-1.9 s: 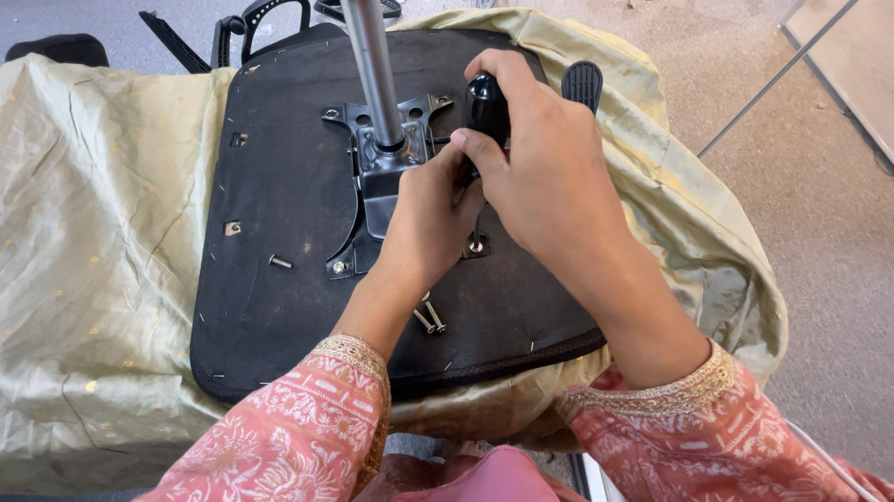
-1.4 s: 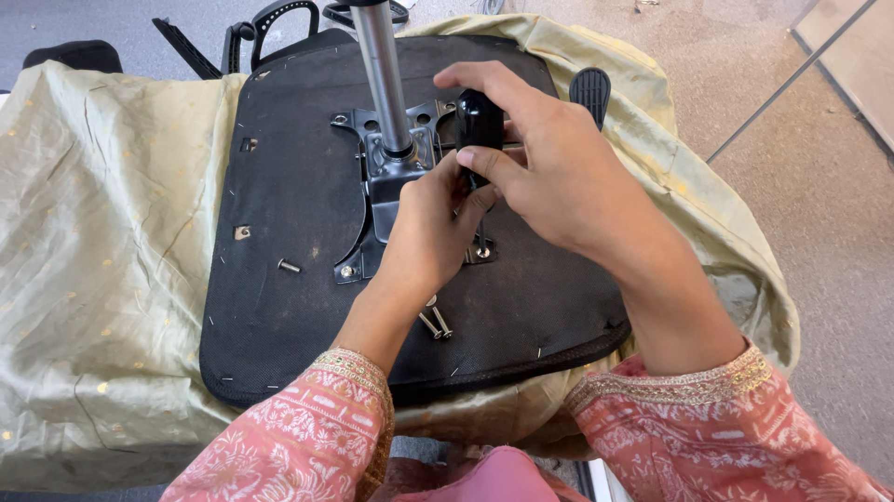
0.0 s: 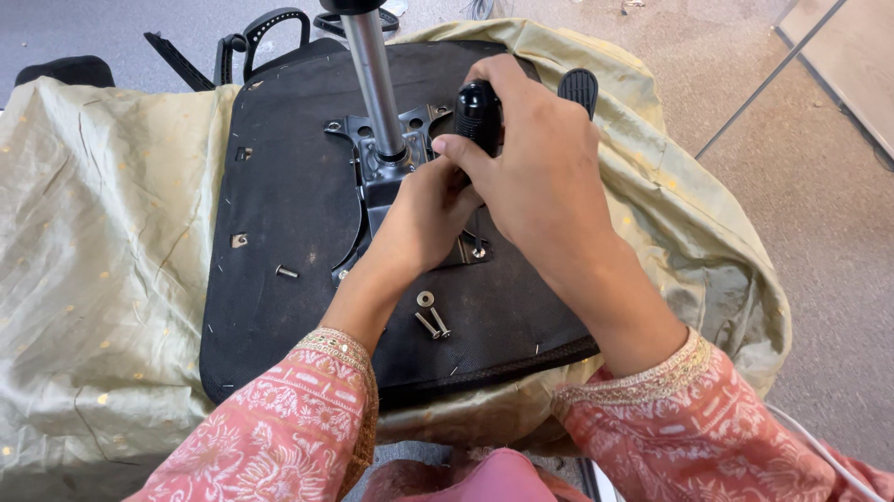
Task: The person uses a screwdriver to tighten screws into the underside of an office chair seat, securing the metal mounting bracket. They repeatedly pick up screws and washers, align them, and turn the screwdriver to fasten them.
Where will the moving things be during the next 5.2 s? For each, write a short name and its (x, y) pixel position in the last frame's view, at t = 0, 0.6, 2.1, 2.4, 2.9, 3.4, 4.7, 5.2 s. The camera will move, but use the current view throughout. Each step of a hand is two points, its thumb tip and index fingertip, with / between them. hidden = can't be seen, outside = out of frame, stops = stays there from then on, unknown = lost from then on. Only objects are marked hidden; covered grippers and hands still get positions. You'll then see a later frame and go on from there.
black-handled screwdriver: (476, 139) (466, 137) (508, 146) (510, 148) (500, 144) (437, 200) (428, 216) (458, 207)
short silver screw: hidden (378, 331) (378, 331) (378, 331) (378, 331) (328, 379) (334, 393) (367, 369)
silver round-head screw: (478, 251) (474, 247) (481, 240) (460, 261) stops
left hand: (479, 187)/(481, 174) (488, 180)/(480, 174) (343, 260)/(344, 254) (329, 278)/(325, 272) (333, 308)/(324, 308) (339, 350)/(328, 352) (360, 337)/(369, 334) (378, 329)/(384, 321)
right hand: (446, 144)/(479, 90) (450, 140)/(450, 85) (471, 130)/(523, 93) (480, 127)/(531, 97) (473, 133)/(501, 76) (421, 192)/(423, 134) (408, 219)/(412, 157) (442, 212)/(449, 146)

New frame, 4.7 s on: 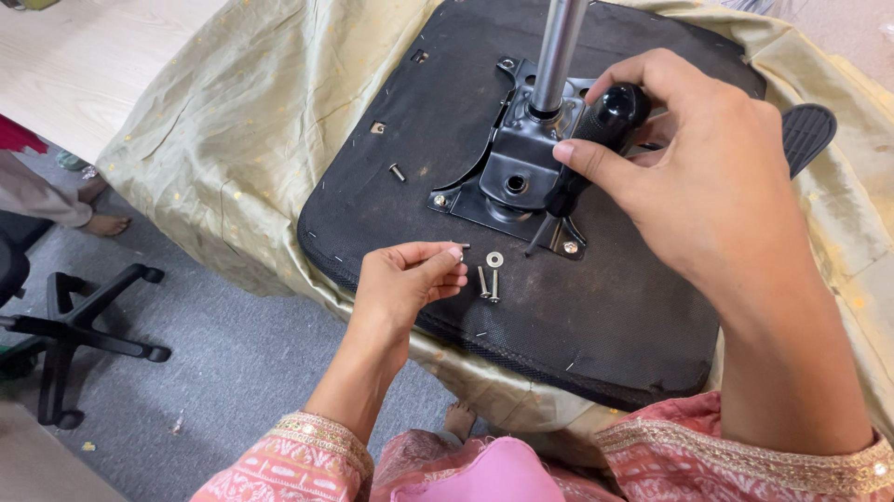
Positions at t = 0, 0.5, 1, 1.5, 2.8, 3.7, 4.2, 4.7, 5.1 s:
black-handled screwdriver: (587, 159) (623, 162) outside outside outside outside outside (868, 95) (859, 92)
short silver screw: (458, 255) (490, 252) (615, 241) (671, 245) (707, 253) (728, 178) stops
left hand: (454, 253)/(462, 254) (472, 253)/(479, 250) (546, 242)/(550, 236) (570, 246)/(576, 239) (607, 266)/(614, 261) (674, 185)/(680, 186) stops
right hand: (567, 153)/(602, 93) (603, 160)/(648, 95) outside outside outside outside outside (887, 62)/outside (865, 50)/outside

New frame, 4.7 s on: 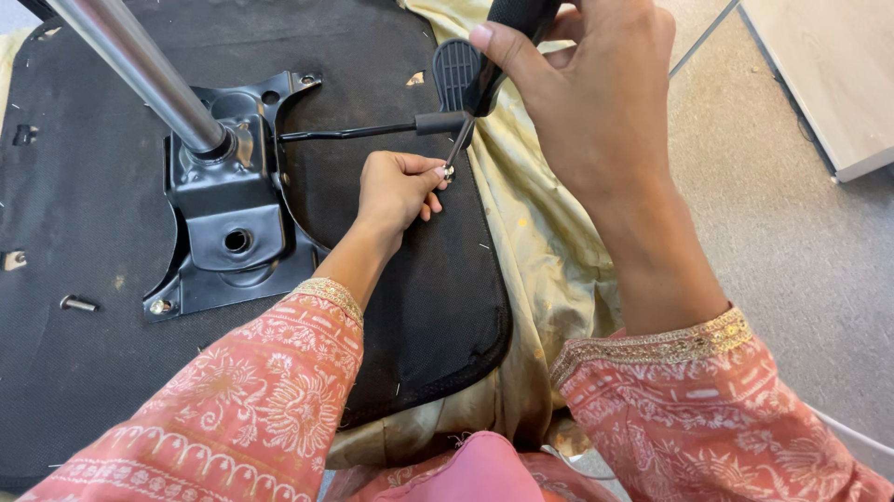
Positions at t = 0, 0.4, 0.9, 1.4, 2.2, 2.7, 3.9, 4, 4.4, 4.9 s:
black-handled screwdriver: (492, 67) (485, 67) (476, 53) (471, 55) (482, 41) (485, 52) (482, 56) (478, 54) (473, 57) (471, 52)
short silver screw: (447, 173) (448, 172) (449, 172) (449, 174) (466, 178) (459, 185) (463, 184) (462, 182) stops
left hand: (442, 170)/(448, 169) (441, 170)/(448, 169) (442, 171)/(447, 169) (428, 167)/(427, 161) (496, 79)/(486, 53) (501, 93)/(504, 72) (477, 94)/(458, 54) (478, 85)/(470, 58) (474, 98)/(464, 72) (483, 93)/(475, 67)
right hand: (489, 32)/outside (467, 25)/outside (499, 3)/(515, 14) (447, 1)/outside (478, 13)/outside (458, 16)/outside (468, 16)/outside (490, 22)/outside (442, 23)/outside (460, 14)/outside

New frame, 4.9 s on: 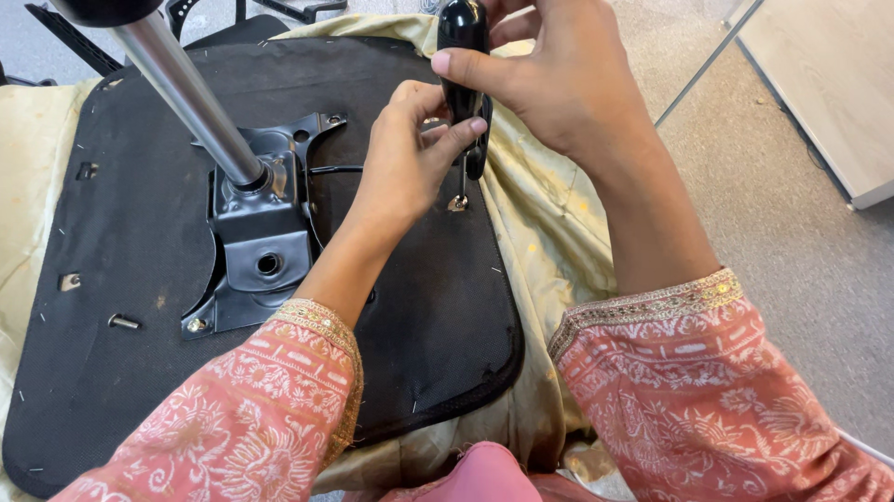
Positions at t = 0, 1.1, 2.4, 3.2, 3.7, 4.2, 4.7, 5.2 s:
black-handled screwdriver: (462, 91) (484, 91) (479, 97) (475, 94) (479, 92) (481, 91) (480, 95) (477, 106)
left hand: (478, 125)/(469, 103) (490, 131)/(487, 93) (487, 136)/(476, 113) (472, 124)/(467, 74) (477, 128)/(465, 58) (481, 125)/(469, 89) (487, 128)/(476, 102) (482, 138)/(468, 127)
right hand: (446, 61)/(472, 6) (475, 60)/(508, 31) (446, 75)/(521, 46) (470, 62)/(460, 17) (455, 82)/(468, 32) (453, 72)/(467, 26) (453, 74)/(473, 2) (453, 96)/(498, 21)

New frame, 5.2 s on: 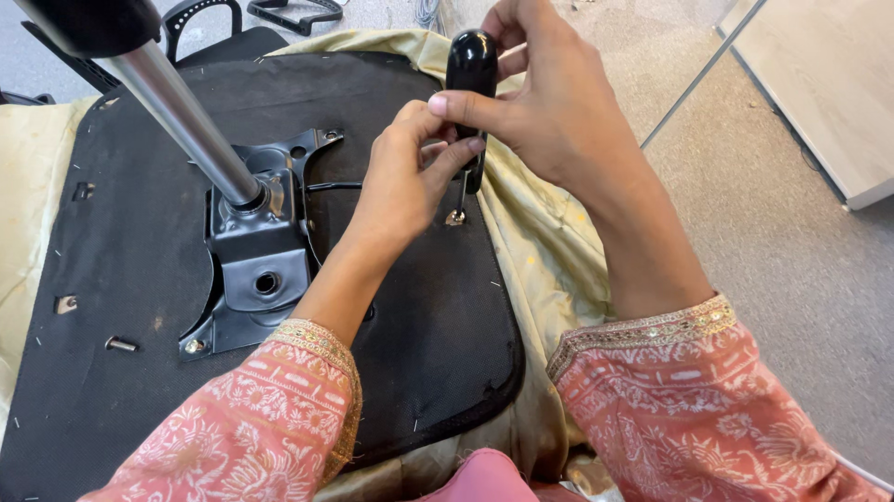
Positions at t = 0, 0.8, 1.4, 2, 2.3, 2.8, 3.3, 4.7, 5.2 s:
left hand: (474, 143)/(459, 132) (475, 144)/(458, 93) (480, 143)/(470, 95) (481, 149)/(471, 83) (491, 147)/(471, 104) (469, 127)/(457, 97) (471, 126)/(457, 80) (475, 124)/(465, 86) (455, 119)/(447, 82)
right hand: (443, 103)/(487, 27) (447, 96)/(447, 24) (446, 101)/(463, 44) (456, 99)/(490, 44) (473, 106)/(487, 53) (468, 90)/(447, 17) (461, 84)/(468, 42) (460, 85)/(470, 31) (470, 89)/(460, 29)

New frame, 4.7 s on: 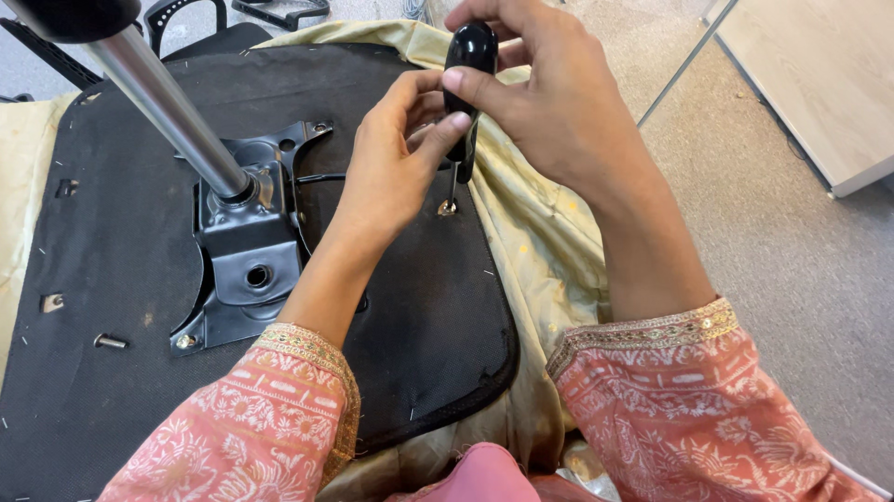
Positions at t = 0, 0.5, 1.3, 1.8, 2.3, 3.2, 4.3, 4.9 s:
left hand: (468, 118)/(458, 79) (448, 113)/(439, 76) (463, 131)/(455, 103) (450, 120)/(445, 90) (461, 120)/(448, 82) (472, 133)/(457, 92) (462, 116)/(454, 82) (465, 120)/(456, 81)
right hand: (452, 79)/(462, 23) (463, 83)/(451, 21) (445, 91)/(452, 42) (443, 88)/(426, 28) (427, 86)/(430, 30) (432, 89)/(466, 37) (444, 78)/(447, 26) (436, 75)/(449, 27)

